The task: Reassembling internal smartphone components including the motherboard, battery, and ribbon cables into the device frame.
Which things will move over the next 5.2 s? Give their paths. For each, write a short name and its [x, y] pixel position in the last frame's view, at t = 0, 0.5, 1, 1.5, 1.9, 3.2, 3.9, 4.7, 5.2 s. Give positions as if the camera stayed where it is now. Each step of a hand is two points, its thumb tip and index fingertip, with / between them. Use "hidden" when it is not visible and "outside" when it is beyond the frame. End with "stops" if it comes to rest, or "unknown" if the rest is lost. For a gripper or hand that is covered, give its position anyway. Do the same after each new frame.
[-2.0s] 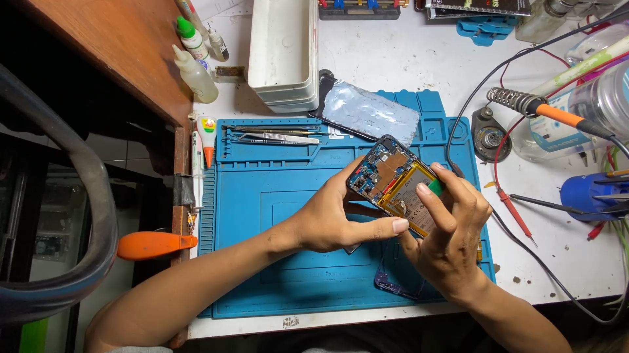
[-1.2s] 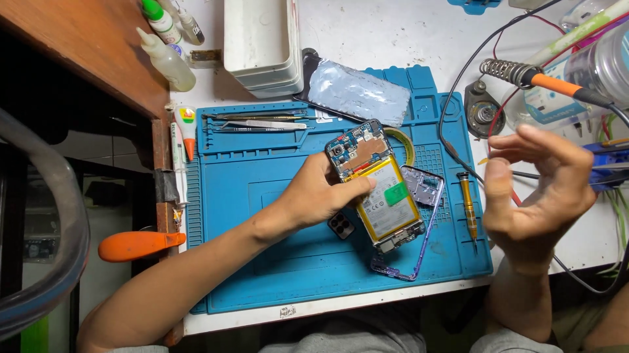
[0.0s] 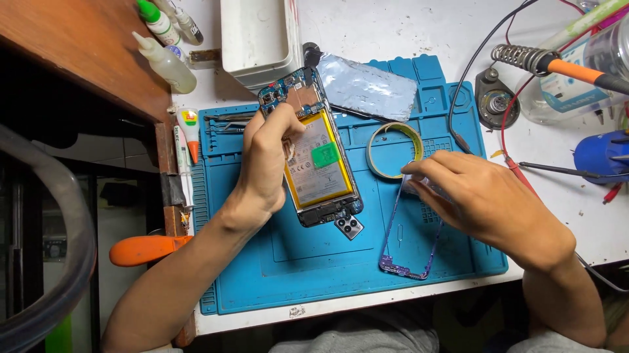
open smartphone body with yellow-edged battery: [311, 147] [266, 120] [244, 117] [235, 116] [234, 114] [356, 200] [391, 229] [391, 237] [389, 240]
thin metal pry tool with flat blade: hidden hidden hidden hidden [335, 119] [346, 130] stops
left hand: [299, 122]/[280, 136] [235, 102]/[234, 121] [217, 95]/[215, 81] [200, 90]/[198, 73] [197, 90]/[194, 73] [361, 182]/[353, 177] [402, 224]/[403, 200] [395, 234]/[400, 212] [392, 238]/[401, 212]
right hand: [412, 190]/[410, 172] [358, 142]/[356, 127] [303, 122]/[302, 123] [288, 126]/[290, 128] [354, 128]/[349, 121] [505, 237]/[509, 219] [450, 218]/[459, 205] [395, 215]/[401, 207] [396, 215]/[400, 210]

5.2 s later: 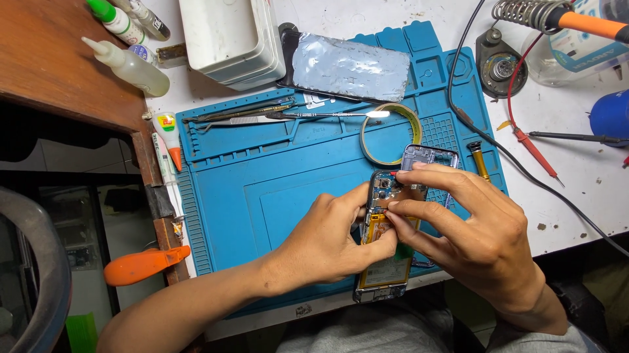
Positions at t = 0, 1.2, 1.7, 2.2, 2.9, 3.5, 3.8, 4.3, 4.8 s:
left hand: [390, 233]/[398, 201] [392, 229]/[394, 206] [393, 230]/[394, 212] [392, 231]/[389, 214] [397, 240]/[401, 210] [392, 238]/[377, 225] [396, 239]/[392, 217] [402, 244]/[408, 208] [401, 245]/[407, 212]
right hand: [392, 208]/[395, 202] [393, 209]/[395, 202] [396, 211]/[395, 202] [393, 211]/[398, 203] [399, 221]/[402, 207] [395, 215]/[407, 213] [407, 216]/[417, 208] [434, 231]/[442, 223] [416, 232]/[416, 219]

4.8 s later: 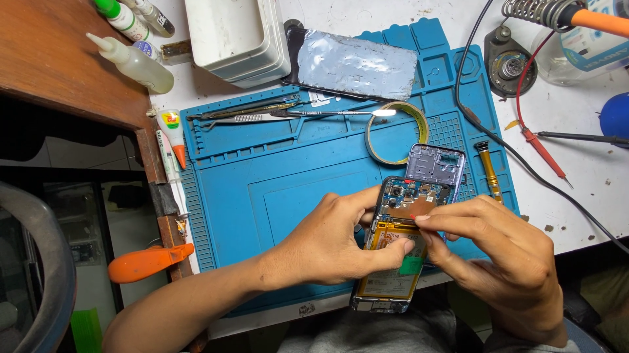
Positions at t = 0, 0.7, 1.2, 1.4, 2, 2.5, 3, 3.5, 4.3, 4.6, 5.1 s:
open smartphone body with yellow-edged battery: [399, 245] [401, 244] [399, 222] [398, 223] [401, 224] [401, 223] [399, 222] [401, 223] [401, 225] [399, 223] [396, 220]
left hand: [406, 246]/[412, 212] [406, 242]/[414, 210] [403, 218]/[405, 193] [398, 220]/[405, 192] [386, 212]/[392, 213] [388, 205]/[381, 216] [389, 206]/[378, 216] [395, 208]/[388, 209] [393, 203]/[398, 205] [391, 202]/[393, 206] [387, 195]/[395, 196]
right hand: [422, 232]/[421, 220] [413, 224]/[420, 217] [410, 206]/[412, 198] [404, 204]/[408, 197] [402, 208]/[411, 202] [401, 203]/[411, 201] [398, 204]/[409, 202] [399, 205]/[410, 201] [406, 219]/[406, 204] [403, 216]/[400, 203] [399, 218]/[398, 197]

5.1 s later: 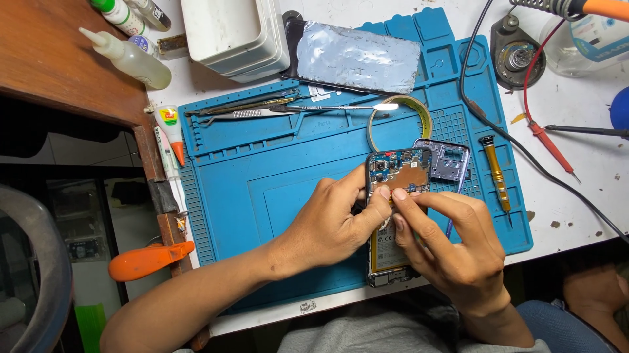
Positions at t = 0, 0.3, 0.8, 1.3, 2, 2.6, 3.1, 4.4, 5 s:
open smartphone body with yellow-edged battery: [397, 217] [399, 216] [406, 220] [390, 206] [388, 200] [383, 196] [388, 205] [402, 214] [402, 216]
purple phone midframe: [435, 196] [435, 196] [435, 196] [435, 196] [435, 196] [437, 201] [459, 201] [403, 212] [403, 215]
left hand: [387, 191]/[396, 192] [391, 189]/[392, 196] [400, 196]/[410, 183] [379, 173]/[383, 183] [377, 164]/[381, 172] [366, 154]/[378, 164] [365, 155]/[380, 175] [374, 167]/[402, 171] [378, 172]/[402, 167]
right hand: [400, 215]/[399, 193] [403, 215]/[403, 192] [440, 224]/[453, 201] [500, 222]/[513, 201] [429, 281]/[473, 237] [454, 221]/[486, 190] [486, 222]/[493, 204] [370, 245]/[380, 231] [381, 253]/[421, 206]

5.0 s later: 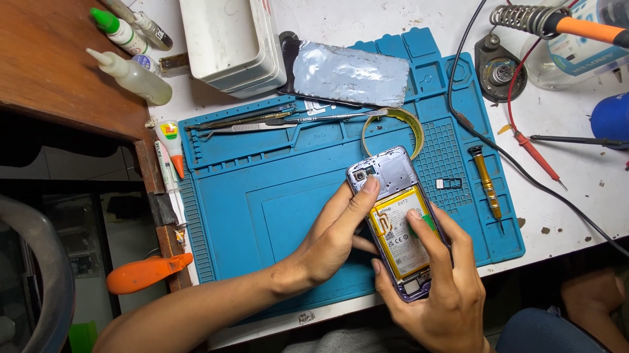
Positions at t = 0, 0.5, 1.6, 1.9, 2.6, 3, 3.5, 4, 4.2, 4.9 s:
open smartphone body with yellow-edged battery: [398, 226] [415, 221] [401, 220] [403, 218] [400, 218] [402, 217] [398, 217] stops
purple phone midframe: [399, 225] [417, 222] [403, 222] [405, 220] [401, 219] [403, 218] [399, 218] stops
left hand: [374, 183]/[397, 178] [370, 188]/[385, 163] [335, 169]/[381, 142] [345, 173]/[382, 142] [368, 185]/[378, 144] [369, 190]/[380, 143] [369, 194]/[377, 144] [366, 193]/[375, 143] [366, 193]/[374, 143] [347, 183]/[376, 143]
right hand: [378, 262]/[415, 215] [417, 272]/[433, 207] [396, 270]/[426, 214] [398, 267]/[425, 210] [405, 269]/[412, 224] [407, 272]/[401, 243] [408, 273]/[396, 247] [408, 270]/[399, 246] [410, 270]/[399, 248] [405, 272]/[426, 214]

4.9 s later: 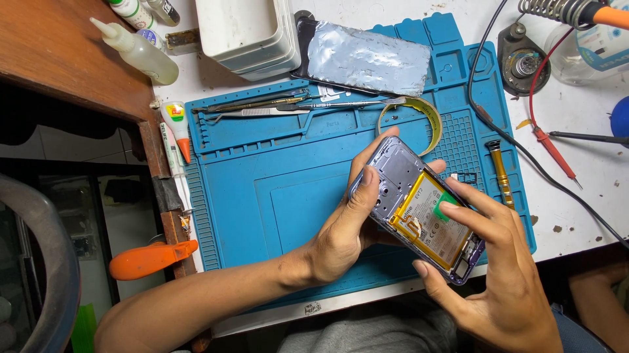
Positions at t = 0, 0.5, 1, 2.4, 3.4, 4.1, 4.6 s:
open smartphone body with yellow-edged battery: [417, 209] [420, 204] [407, 200] [424, 209] [426, 228] [434, 241] [422, 238]
purple phone midframe: [418, 210] [420, 204] [407, 200] [424, 209] [426, 226] [434, 241] [422, 238]
left hand: [370, 172]/[398, 132] [353, 163]/[392, 125] [350, 160]/[398, 138] [375, 162]/[393, 187] [401, 209]/[407, 197] [431, 250]/[420, 231] [432, 242]/[419, 227]
right hand: [420, 266]/[447, 209] [423, 258]/[461, 180] [407, 258]/[457, 178] [498, 240]/[480, 212] [492, 256]/[473, 220] [450, 244]/[449, 236] [449, 240]/[443, 230]

